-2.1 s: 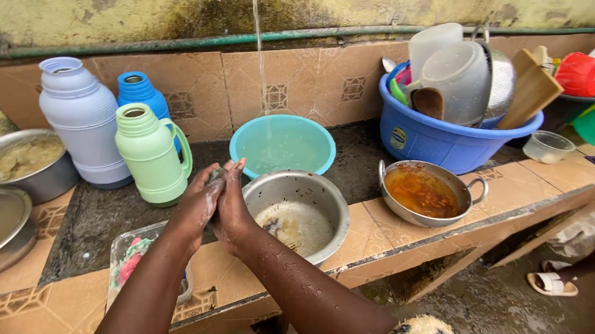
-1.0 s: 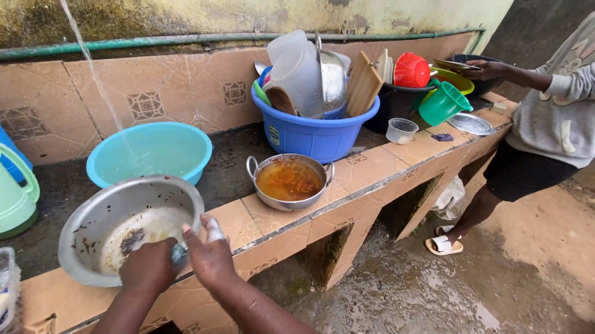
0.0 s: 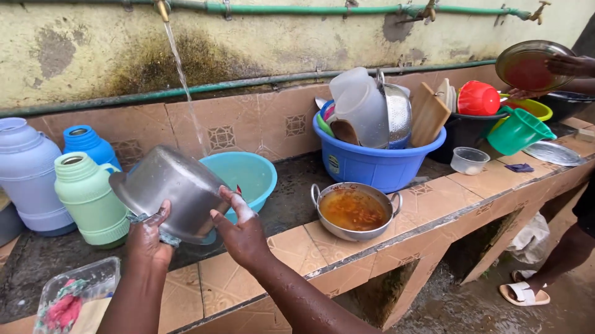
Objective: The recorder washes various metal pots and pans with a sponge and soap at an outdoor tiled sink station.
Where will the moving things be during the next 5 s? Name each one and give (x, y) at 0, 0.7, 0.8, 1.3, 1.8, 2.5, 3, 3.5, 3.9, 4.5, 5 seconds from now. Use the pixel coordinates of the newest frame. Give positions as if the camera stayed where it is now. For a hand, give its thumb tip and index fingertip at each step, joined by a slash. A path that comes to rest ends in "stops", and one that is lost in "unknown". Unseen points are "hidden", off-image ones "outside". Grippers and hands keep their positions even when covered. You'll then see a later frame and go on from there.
aluminium pot without handles: (172, 193) (208, 221) (222, 228) (243, 221) (238, 233) (230, 238) (227, 249) (226, 243) (220, 246) (227, 244) (219, 245)
blue-green scouring sponge: (153, 227) (209, 188) (218, 191) (256, 217) (247, 282) (243, 278) (245, 285) (245, 292) (243, 298) hidden hidden
left hand: (172, 204)/(151, 185) (227, 188)/(224, 181) (234, 191)/(233, 188) (244, 200)/(258, 197) (237, 286)/(242, 276) (246, 301)/(253, 281) (241, 313)/(255, 288) (246, 302)/(250, 280) (246, 308)/(245, 296) (262, 286)/(258, 275) (257, 284)/(251, 284)
right hand: (211, 213)/(221, 188) (232, 208)/(234, 189) (240, 211)/(241, 194) (273, 219)/(273, 206) (278, 249)/(269, 206) (268, 239)/(268, 207) (266, 235)/(257, 208) (261, 243)/(257, 207) (257, 240)/(248, 205) (260, 240)/(258, 208) (256, 245)/(255, 208)

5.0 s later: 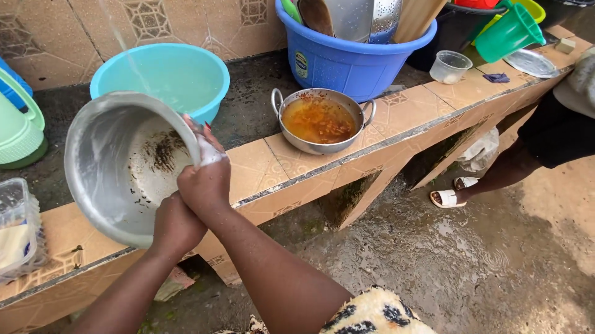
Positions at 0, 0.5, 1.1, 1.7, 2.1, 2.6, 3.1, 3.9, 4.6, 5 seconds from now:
aluminium pot without handles: (135, 169) (115, 178) (129, 179) (120, 182) (123, 175) (138, 189) (149, 175) (146, 175) (143, 172) (146, 167)
blue-green scouring sponge: hidden hidden hidden hidden (181, 216) (135, 240) (164, 180) (186, 177) (202, 197) (186, 193)
left hand: (206, 210)/(200, 210) (185, 220)/(180, 218) (202, 219)/(198, 212) (188, 228)/(187, 205) (177, 233)/(180, 211) (111, 273)/(135, 243) (158, 190)/(158, 163) (179, 172)/(183, 165) (194, 186)/(196, 183) (186, 189)/(199, 183)
right hand: (198, 168)/(192, 123) (179, 176)/(176, 125) (194, 171)/(189, 132) (189, 170)/(191, 136) (190, 172)/(194, 137) (209, 172)/(219, 147) (215, 156)/(220, 138) (204, 143)/(198, 133) stops

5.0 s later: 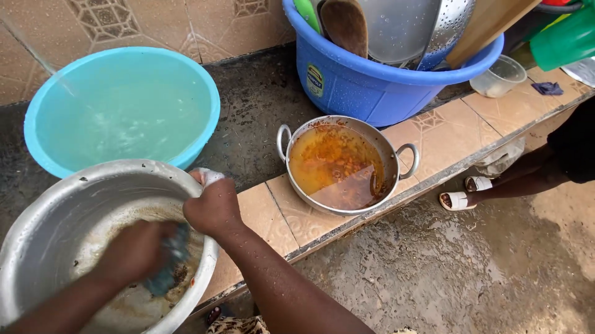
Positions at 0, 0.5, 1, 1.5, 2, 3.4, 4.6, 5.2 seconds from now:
aluminium pot without handles: (110, 250) (115, 253) (125, 256) (116, 250) (119, 245) (118, 246) (121, 242) (129, 234)
blue-green scouring sponge: (170, 258) (180, 233) (166, 227) (174, 241) (168, 232) (188, 243) (186, 267) (160, 252)
left hand: (170, 253)/(187, 240) (172, 227)/(174, 223) (168, 229)/(178, 213) (178, 229)/(185, 220) (172, 233)/(176, 219) (184, 241)/(193, 229) (191, 244)/(198, 237) (180, 237)/(172, 225)
right hand: (193, 200)/(185, 187) (197, 200)/(187, 181) (204, 198)/(196, 183) (201, 200)/(200, 184) (202, 198)/(200, 182) (201, 194)/(200, 177) (199, 200)/(196, 178) (199, 200)/(200, 174)

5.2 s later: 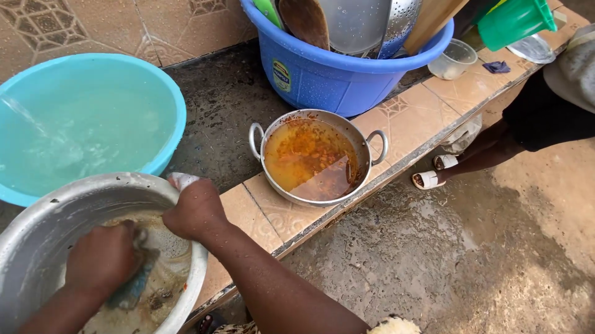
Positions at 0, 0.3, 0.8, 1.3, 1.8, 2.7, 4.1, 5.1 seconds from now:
aluminium pot without handles: (98, 260) (94, 271) (91, 276) (90, 279) (83, 285) (117, 271) (89, 280) (98, 278)
blue-green scouring sponge: (135, 274) (159, 293) (116, 281) (172, 256) (169, 286) (147, 258) (133, 261) (109, 254)
left hand: (156, 255)/(145, 243) (171, 270)/(167, 257) (139, 261)/(132, 242) (166, 238)/(168, 229) (165, 270)/(161, 252) (131, 242)/(124, 241) (130, 246)/(133, 236) (110, 233)/(97, 227)
right hand: (173, 214)/(171, 187) (175, 210)/(173, 184) (174, 211)/(171, 186) (170, 210)/(170, 190) (150, 202)/(155, 178) (196, 205)/(191, 176) (160, 207)/(152, 187) (161, 210)/(187, 189)

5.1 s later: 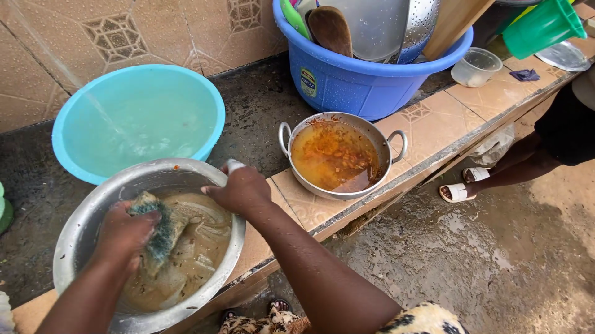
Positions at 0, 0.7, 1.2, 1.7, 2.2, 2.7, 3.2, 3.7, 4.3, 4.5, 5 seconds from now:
aluminium pot without handles: (151, 247) (151, 234) (145, 241) (139, 245) (141, 243) (140, 240) (139, 246) (137, 240) (134, 239) (143, 238) (130, 240)
blue-green scouring sponge: (157, 232) (219, 236) (183, 247) (206, 260) (187, 242) (199, 259) (193, 227) (196, 224) (202, 220) (215, 240) (154, 160)
left hand: (159, 213)/(148, 208) (216, 233)/(216, 222) (182, 229)/(193, 218) (212, 229)/(211, 221) (188, 223)/(187, 216) (201, 240)/(213, 228) (185, 221)/(185, 220) (216, 220)/(213, 215) (190, 192)/(201, 191) (213, 214)/(226, 215) (174, 179)/(165, 165)
right hand: (202, 192)/(224, 176) (222, 196)/(219, 173) (218, 196)/(217, 175) (214, 195)/(208, 178) (214, 197)/(210, 180) (214, 194)/(215, 175) (212, 198)/(211, 183) (214, 194)/(206, 181) (194, 175)/(193, 183) (208, 170)/(203, 182) (188, 186)/(193, 185)

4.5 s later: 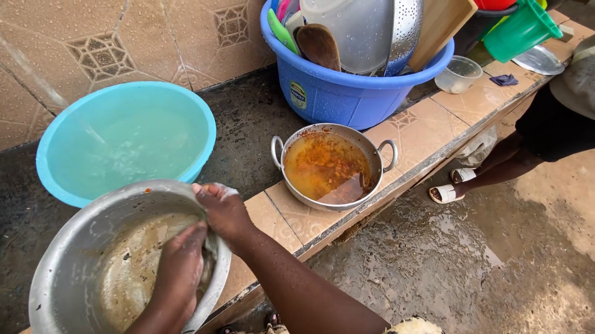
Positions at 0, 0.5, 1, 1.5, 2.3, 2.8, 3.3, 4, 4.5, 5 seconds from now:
aluminium pot without handles: (130, 263) (117, 266) (115, 257) (118, 260) (114, 250) (110, 248) (105, 250) (94, 251) (84, 254) (80, 259)
blue-green scouring sponge: (206, 260) (140, 181) (181, 190) (176, 187) (166, 185) (141, 176) (63, 211) (49, 209) (131, 189) (108, 182)
left hand: (203, 232)/(217, 232) (162, 200)/(152, 186) (168, 192)/(168, 176) (180, 184)/(177, 175) (157, 159)/(146, 169) (118, 138)/(116, 163) outside/(21, 195) outside (122, 147)/(109, 175) (85, 143)/(83, 169)
right hand: (197, 188)/(192, 200) (177, 206)/(182, 204) (186, 221)/(178, 197) (196, 223)/(182, 199) (185, 206)/(172, 192) (165, 190)/(145, 182) (185, 208)/(156, 182) (178, 208)/(141, 175) (157, 208)/(128, 171) (128, 201)/(112, 181)

